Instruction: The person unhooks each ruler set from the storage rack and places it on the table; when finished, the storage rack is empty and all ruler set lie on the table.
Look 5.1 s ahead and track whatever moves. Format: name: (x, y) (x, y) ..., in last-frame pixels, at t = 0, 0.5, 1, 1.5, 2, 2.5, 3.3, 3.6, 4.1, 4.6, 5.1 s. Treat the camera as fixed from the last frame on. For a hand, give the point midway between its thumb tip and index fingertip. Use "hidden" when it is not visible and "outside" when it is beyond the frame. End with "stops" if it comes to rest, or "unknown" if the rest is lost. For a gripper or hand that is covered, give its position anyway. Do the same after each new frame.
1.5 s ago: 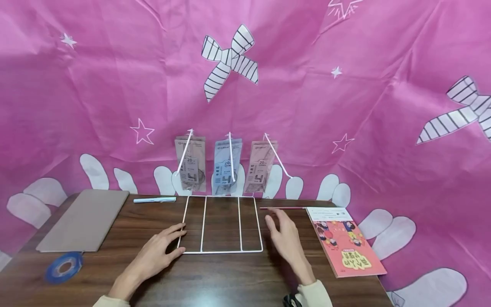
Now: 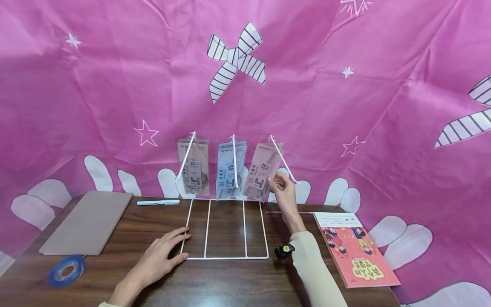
pink ruler set pack: (262, 172) (265, 179) (272, 189) (278, 199) (283, 210) (288, 218) (298, 232) (300, 235) (304, 236) (316, 236) (319, 244)
right hand: (274, 177) (280, 184) (285, 192) (291, 203) (296, 214) (301, 223) (309, 234) (310, 235) (313, 236) (325, 239) (331, 245)

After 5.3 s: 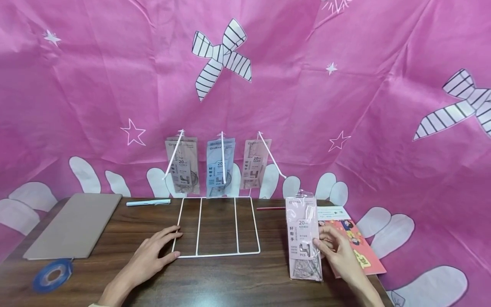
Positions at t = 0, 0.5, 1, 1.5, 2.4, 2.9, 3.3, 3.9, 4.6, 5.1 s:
pink ruler set pack: (303, 238) (305, 252) (305, 252) (294, 255) stops
pink ruler set pack: (255, 164) (255, 164) (255, 164) (255, 164) (255, 164) (254, 162) (254, 162) (255, 168) (258, 178) (259, 185)
right hand: (321, 240) (319, 248) (319, 249) (309, 229) (272, 178) (262, 174) (262, 170) (268, 174) (270, 185) (272, 193)

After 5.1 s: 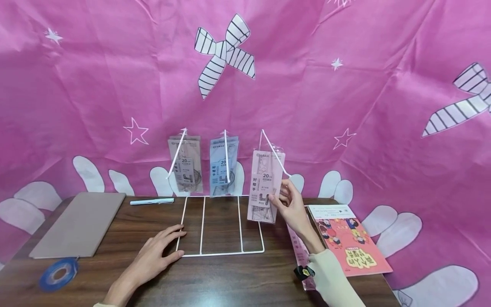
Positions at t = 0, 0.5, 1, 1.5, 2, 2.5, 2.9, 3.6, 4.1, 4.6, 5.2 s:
pink ruler set pack: (265, 187) (269, 192) (271, 199) (274, 206) (277, 213) (282, 220) (287, 226) (285, 246) (281, 251) (281, 255) (273, 264)
right hand: (276, 192) (279, 197) (283, 205) (286, 212) (290, 217) (294, 225) (299, 229) (299, 247) (293, 249) (292, 251) (283, 240)

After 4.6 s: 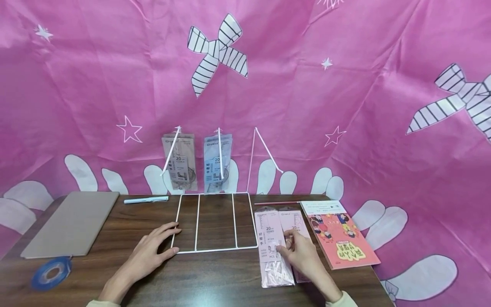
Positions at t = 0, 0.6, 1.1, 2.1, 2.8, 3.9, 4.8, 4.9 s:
pink ruler set pack: (273, 247) (258, 254) stops
blue ruler set pack: (217, 165) (217, 165) (217, 165) (216, 165) (218, 170) (222, 187) (223, 202) (224, 204)
right hand: (285, 245) (276, 235) (253, 232) (229, 176) (227, 173) (233, 189) (236, 205) (236, 206)

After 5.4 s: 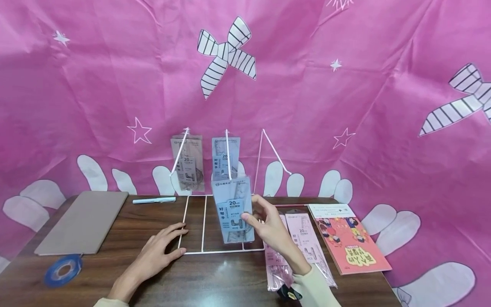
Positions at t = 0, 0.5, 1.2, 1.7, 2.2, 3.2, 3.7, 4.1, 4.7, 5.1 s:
blue ruler set pack: (233, 211) (232, 214) (222, 234) (200, 274) (199, 292) stops
blue ruler set pack: (226, 158) (226, 158) (226, 158) (226, 158) (226, 158) (226, 158) (226, 158) (226, 158) (219, 163) (219, 171)
right hand: (246, 213) (246, 217) (235, 237) (208, 272) (198, 290) (197, 290) (229, 208) (244, 175) (234, 170) (234, 174)

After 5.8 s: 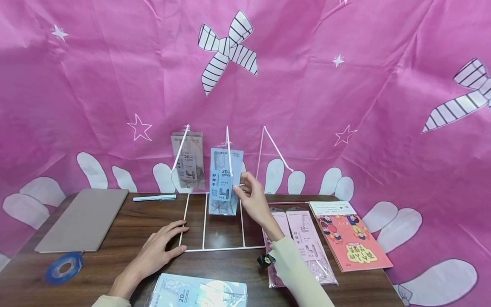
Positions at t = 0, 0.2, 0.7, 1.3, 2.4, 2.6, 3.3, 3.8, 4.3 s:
blue ruler set pack: (226, 182) (227, 186) (228, 193) (230, 194) (235, 205) (237, 208) (241, 225) (257, 237) (278, 266)
right hand: (238, 185) (240, 189) (243, 196) (244, 198) (251, 206) (252, 209) (259, 223) (274, 235) (290, 263)

